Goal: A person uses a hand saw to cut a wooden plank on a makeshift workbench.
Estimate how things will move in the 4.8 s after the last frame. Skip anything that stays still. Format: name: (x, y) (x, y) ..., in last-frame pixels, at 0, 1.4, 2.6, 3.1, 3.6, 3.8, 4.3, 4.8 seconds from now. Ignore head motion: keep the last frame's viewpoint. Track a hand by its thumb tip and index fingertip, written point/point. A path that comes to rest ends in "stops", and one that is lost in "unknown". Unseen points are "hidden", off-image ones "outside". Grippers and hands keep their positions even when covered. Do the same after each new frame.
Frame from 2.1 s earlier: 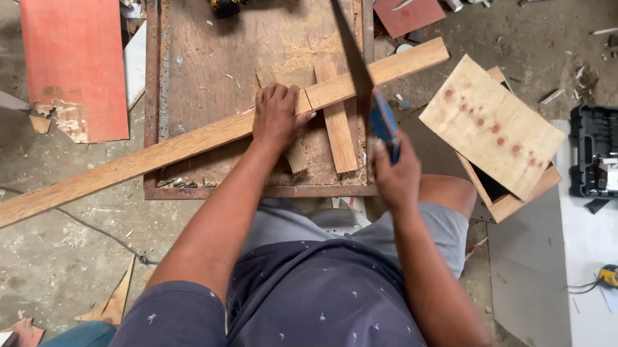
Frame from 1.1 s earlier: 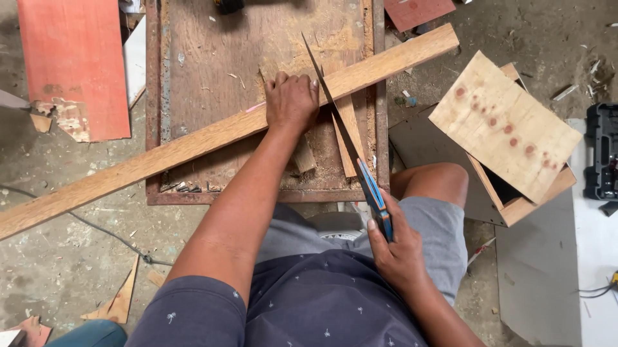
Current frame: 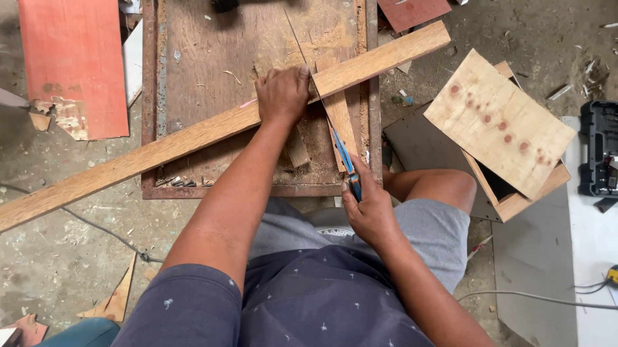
hand saw with blue handle: (325, 111) (322, 102) (334, 121) (327, 102) (324, 94) (330, 113) (330, 105) (328, 104)
left hand: (306, 69)/(300, 87) (307, 75)/(300, 83) (316, 91)/(303, 94) (317, 89)/(304, 92) (315, 90)/(304, 91) (318, 87)/(303, 91) (318, 86)/(304, 88) (313, 90)/(303, 90)
right hand: (342, 185)/(348, 152) (347, 188)/(356, 150) (361, 200)/(367, 169) (353, 179)/(359, 150) (348, 158)/(353, 129) (356, 196)/(364, 165) (358, 184)/(363, 154) (357, 184)/(361, 155)

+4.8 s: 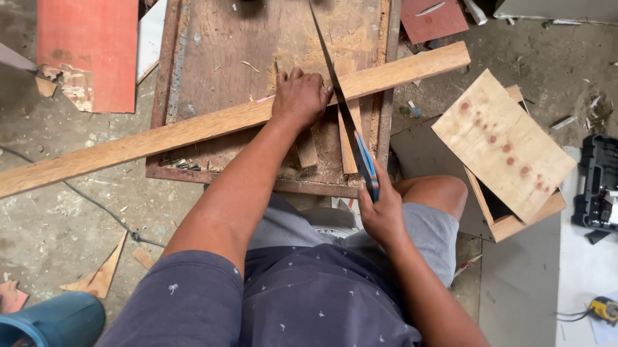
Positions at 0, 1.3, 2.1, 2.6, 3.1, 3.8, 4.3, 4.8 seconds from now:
hand saw with blue handle: (344, 105) (351, 123) (339, 90) (338, 89) (337, 86) (337, 80) (344, 85) (353, 106)
left hand: (330, 89)/(319, 88) (331, 90)/(320, 90) (329, 88)/(319, 89) (330, 84)/(318, 89) (330, 85)/(318, 89) (333, 94)/(318, 65) (330, 117)/(323, 93) (348, 118)/(327, 94)
right hand: (364, 187)/(371, 158) (369, 198)/(378, 168) (359, 157)/(366, 128) (360, 160)/(364, 131) (358, 150)/(361, 121) (356, 144)/(362, 115) (359, 160)/(368, 126) (368, 177)/(377, 147)

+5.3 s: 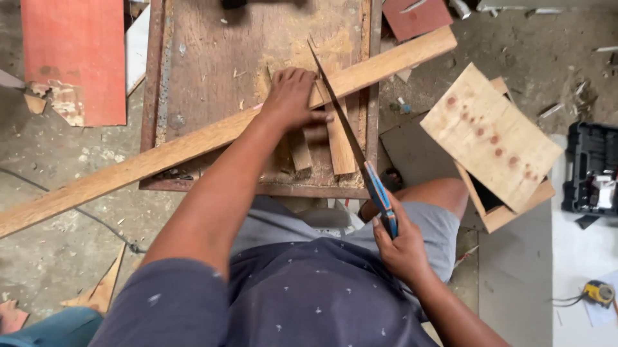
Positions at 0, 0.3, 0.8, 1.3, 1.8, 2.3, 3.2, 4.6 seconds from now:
hand saw with blue handle: (354, 145) (354, 147) (404, 169) (414, 178) (411, 182) (409, 170) (408, 164) (406, 175)
long wooden plank: (228, 129) (229, 130) (268, 117) (290, 115) (289, 117) (282, 121) (278, 124) (273, 124)
left hand: (331, 123)/(314, 81) (248, 151)/(225, 121) (292, 140)/(270, 111) (308, 138)/(290, 114) (392, 142)/(380, 102) (384, 125)/(382, 76) (317, 142)/(312, 92) (373, 130)/(371, 106)
right hand: (377, 220)/(382, 188) (374, 222)/(379, 191) (412, 244)/(423, 217) (411, 253)/(422, 230) (409, 254)/(424, 228) (411, 242)/(424, 215) (417, 244)/(428, 217) (404, 248)/(414, 224)

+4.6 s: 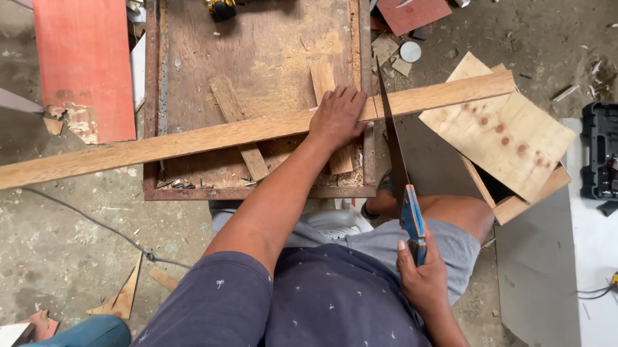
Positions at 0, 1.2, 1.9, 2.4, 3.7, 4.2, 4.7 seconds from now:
hand saw with blue handle: (400, 169) (396, 163) (393, 156) (400, 170) (397, 157) (385, 93) (393, 156)
short dark wood scrap: (239, 129) (207, 115) (218, 129) (210, 103) stops
left hand: (366, 126)/(362, 102) (217, 90)/(182, 75) (232, 95)/(193, 74) (372, 139)/(367, 99) (373, 126)/(367, 101) (367, 127)/(359, 100) (373, 126)/(364, 93)
right hand: (402, 243)/(412, 218) (397, 237)/(411, 207) (394, 234)/(406, 205) (403, 245)/(409, 222) (400, 223)/(414, 206) (389, 157)/(400, 133) (396, 231)/(406, 209)

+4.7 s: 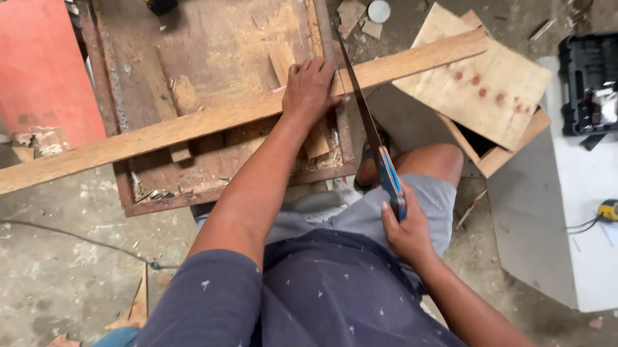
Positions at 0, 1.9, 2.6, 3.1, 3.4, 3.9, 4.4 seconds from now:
hand saw with blue handle: (371, 130) (363, 83) (356, 57) (378, 132) (356, 56) (379, 134) (367, 103)
long wooden plank: (243, 110) (259, 107) (239, 116) stops
left hand: (346, 102)/(331, 69) (372, 69)/(358, 85) (359, 88)/(336, 71) (349, 99)/(340, 71) stops

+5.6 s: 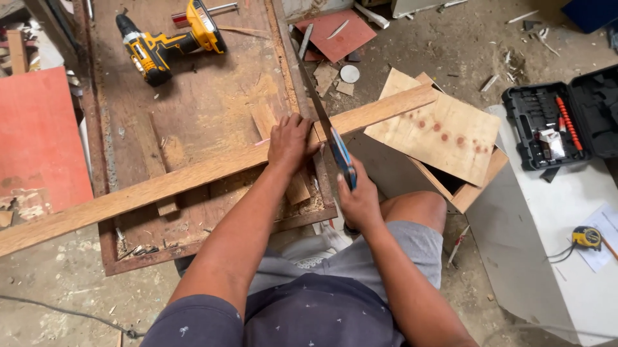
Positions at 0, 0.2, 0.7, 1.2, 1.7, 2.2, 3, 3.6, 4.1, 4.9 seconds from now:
hand saw with blue handle: (323, 118) (345, 168) (329, 116) (326, 109) (352, 174) (352, 174) (359, 192) (356, 189) (332, 128) (351, 175)
right hand: (343, 177)/(347, 154) (363, 226)/(369, 202) (348, 181)/(354, 159) (345, 170)/(350, 149) (370, 232)/(375, 210) (370, 233)/(377, 209) (377, 257)/(383, 234) (374, 247)/(379, 222) (353, 190)/(358, 169) (368, 231)/(374, 212)

